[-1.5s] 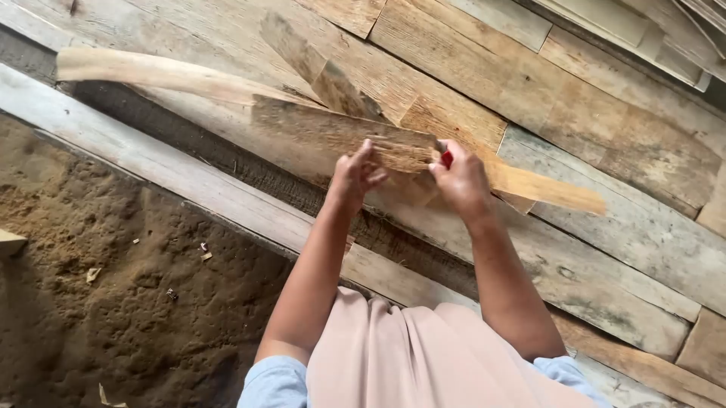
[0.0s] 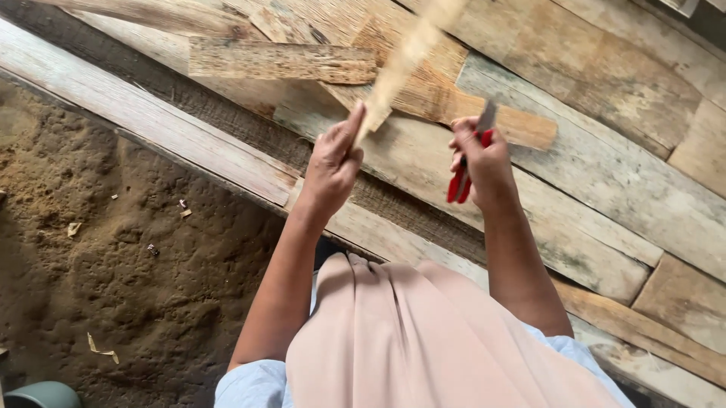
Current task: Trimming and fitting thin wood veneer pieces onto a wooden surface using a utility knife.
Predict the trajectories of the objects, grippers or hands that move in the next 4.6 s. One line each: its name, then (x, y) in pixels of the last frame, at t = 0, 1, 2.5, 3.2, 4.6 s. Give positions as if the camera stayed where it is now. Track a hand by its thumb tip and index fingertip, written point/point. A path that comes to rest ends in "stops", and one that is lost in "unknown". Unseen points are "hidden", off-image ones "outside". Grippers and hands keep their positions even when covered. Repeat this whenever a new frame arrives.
red utility knife: (472, 156) (474, 158) (452, 96) (472, 82) (438, 209)
narrow rough veneer strip: (406, 59) (316, 173) (322, 193) (320, 203) (336, 175)
short orange-brown veneer strip: (403, 70) (403, 70) (403, 70) (420, 58) (418, 189)
left hand: (362, 152)/(364, 106) (400, 182)/(409, 149) (401, 185)/(418, 149) (414, 192)/(416, 142) (412, 179)/(419, 149)
right hand: (458, 122)/(458, 126) (461, 159)/(470, 152) (440, 105)/(452, 100) (458, 101)/(458, 93) (426, 209)/(434, 199)

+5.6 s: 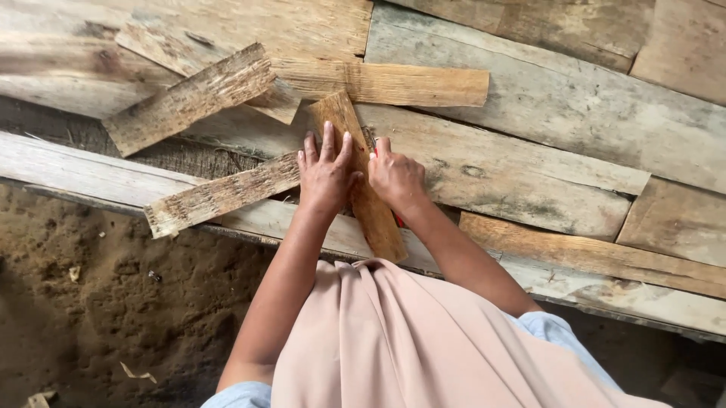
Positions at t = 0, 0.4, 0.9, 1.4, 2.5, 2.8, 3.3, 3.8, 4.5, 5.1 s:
red utility knife: (386, 187) (375, 178) (386, 197) (374, 173) (374, 172) (385, 201) (371, 174) (386, 199) (390, 206) (381, 192)
right hand: (374, 158)/(383, 154) (366, 156)/(374, 152) (375, 170)/(378, 171) (367, 153)/(373, 153) (365, 153)/(375, 153) (372, 180)/(382, 182) (363, 153)/(371, 152) (374, 177)/(384, 179) (374, 185)/(387, 186) (369, 170)/(379, 170)

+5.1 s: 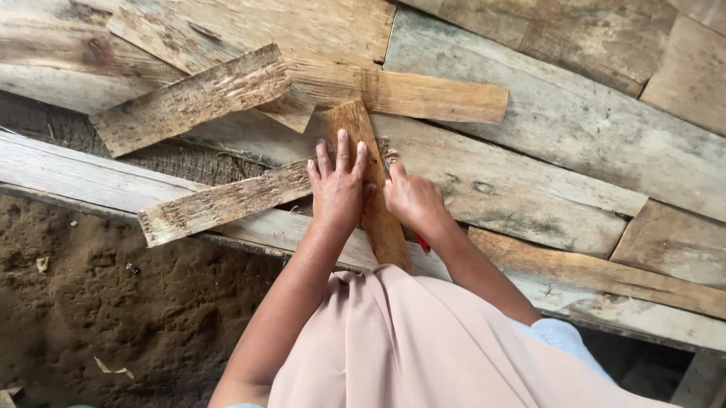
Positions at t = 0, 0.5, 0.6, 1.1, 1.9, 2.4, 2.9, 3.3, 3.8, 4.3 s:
red utility knife: (407, 211) (402, 194) (410, 209) (461, 186) (476, 191) stops
narrow rough veneer strip: (265, 192) (265, 191) (266, 191) (271, 191) (278, 196) (293, 236) (291, 250) (282, 264) (275, 253) (271, 250)
short orange-brown veneer strip: (370, 187) (369, 187) (369, 185) (373, 190) (443, 163) (443, 153) stops
left hand: (371, 187)/(361, 147) (370, 187)/(360, 148) (371, 186)/(360, 147) (371, 185)/(364, 148) (350, 183)/(355, 150) (377, 220)/(379, 170) (372, 200)/(369, 182) (372, 199)/(366, 181) (365, 198)/(360, 179) (361, 192)/(358, 172)
right hand: (389, 182)/(397, 181) (385, 169)/(392, 169) (387, 179)/(395, 178) (434, 168)/(446, 159) (429, 181)/(444, 150) (413, 145)/(410, 168) (389, 160)/(397, 184) (375, 164)/(399, 181) (396, 137)/(396, 145) (384, 174)/(389, 183)

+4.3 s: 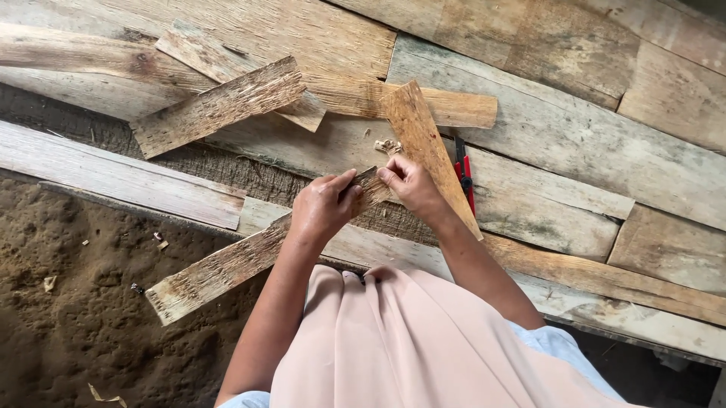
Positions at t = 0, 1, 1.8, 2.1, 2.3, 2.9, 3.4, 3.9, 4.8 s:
narrow rough veneer strip: (270, 246) (306, 157) (275, 144) (283, 168) (297, 173) (297, 178) (309, 182) (320, 184) (337, 190)
short orange-brown veneer strip: (434, 159) (434, 159) (434, 159) (434, 159) (434, 159) (425, 146) (430, 127) (430, 127) (424, 116)
left hand: (357, 192)/(354, 175) (357, 174)/(356, 184) (339, 169)/(309, 148) (324, 176)/(318, 155) (324, 178)/(321, 181) (311, 183)/(299, 193) (325, 188)/(316, 194) (310, 194)/(297, 192) (342, 197)/(346, 176)
right hand: (378, 174)/(383, 183) (418, 167)/(418, 160) (393, 188)/(381, 175) (373, 213)/(370, 169) (386, 205)/(382, 166) (421, 175)/(433, 138) (392, 190)/(396, 166) (378, 217)/(377, 181) (424, 193)/(431, 171)

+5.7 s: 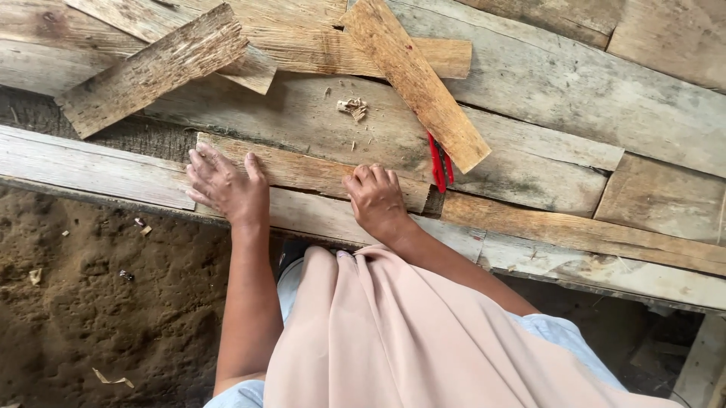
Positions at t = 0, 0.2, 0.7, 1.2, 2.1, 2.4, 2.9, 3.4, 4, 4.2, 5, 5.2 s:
narrow rough veneer strip: (312, 172) (315, 174) (320, 175) (320, 175) (321, 176) (323, 177) stops
left hand: (250, 154)/(202, 142) (253, 155)/(208, 140) (260, 157)/(214, 142) (262, 156)/(216, 141) (319, 173)/(271, 148) (323, 175)/(271, 149) (323, 176)/(274, 148) (307, 172)/(285, 143) (297, 174)/(292, 156) (298, 177)/(293, 159) (350, 186)/(327, 155) (350, 187)/(329, 154)
right hand: (351, 193)/(351, 184) (357, 196)/(357, 185) (363, 198)/(360, 186) (371, 196)/(363, 185) (373, 197)/(370, 188) (376, 194)/(372, 186) (377, 192)/(378, 173) (381, 186)/(380, 171) (382, 196)/(387, 172) (382, 196)/(388, 175) (391, 193)/(395, 178) (391, 192)/(396, 179)

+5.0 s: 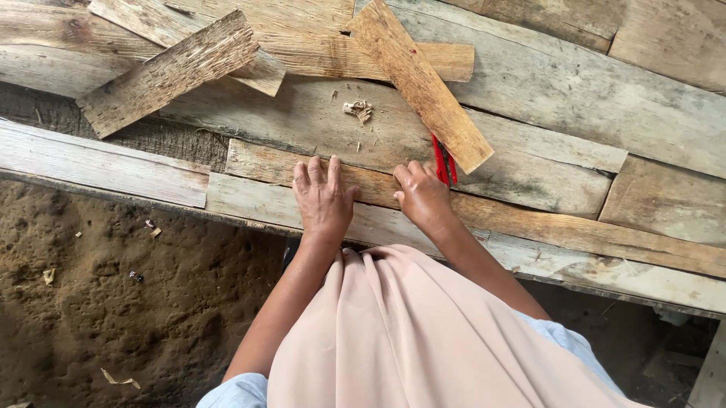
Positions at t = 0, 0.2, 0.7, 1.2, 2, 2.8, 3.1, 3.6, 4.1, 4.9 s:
red utility knife: (444, 160) (444, 160) (444, 160) (444, 160) (444, 160) (444, 160) (444, 160) (444, 160) (444, 160) (507, 183)
narrow rough veneer strip: (336, 180) (336, 180) (336, 181) (337, 180) (353, 213) stops
wide rough speckled veneer strip: (169, 74) (169, 74) (169, 74) (169, 74) (169, 74) outside outside stops
pale veneer strip with dark stain: (187, 34) (187, 34) (187, 34) (187, 34) (187, 34) (187, 34) (172, 36) (61, 35) (185, 113) (435, 189)
long veneer strip with knot: (75, 28) (75, 28) (75, 28) (75, 28) (75, 28) (125, 80) (94, 39) outside stops
left hand: (357, 191)/(336, 160) (358, 192)/(338, 159) (356, 191)/(344, 160) (356, 191)/(343, 158) (282, 156)/(273, 142) (142, 98)/(161, 102) (89, 57)/(116, 58) (104, 91)/(95, 54) (178, 133)/(184, 130) (421, 189)/(421, 182)
right hand: (397, 198)/(401, 183) (398, 197)/(402, 184) (393, 204)/(398, 188) (394, 191)/(401, 170) (372, 127)/(379, 87) (263, 83)/(261, 33) (272, 98)/(256, 70) (146, 85)/(156, 65) (285, 100)/(278, 88) (473, 186)/(502, 179)

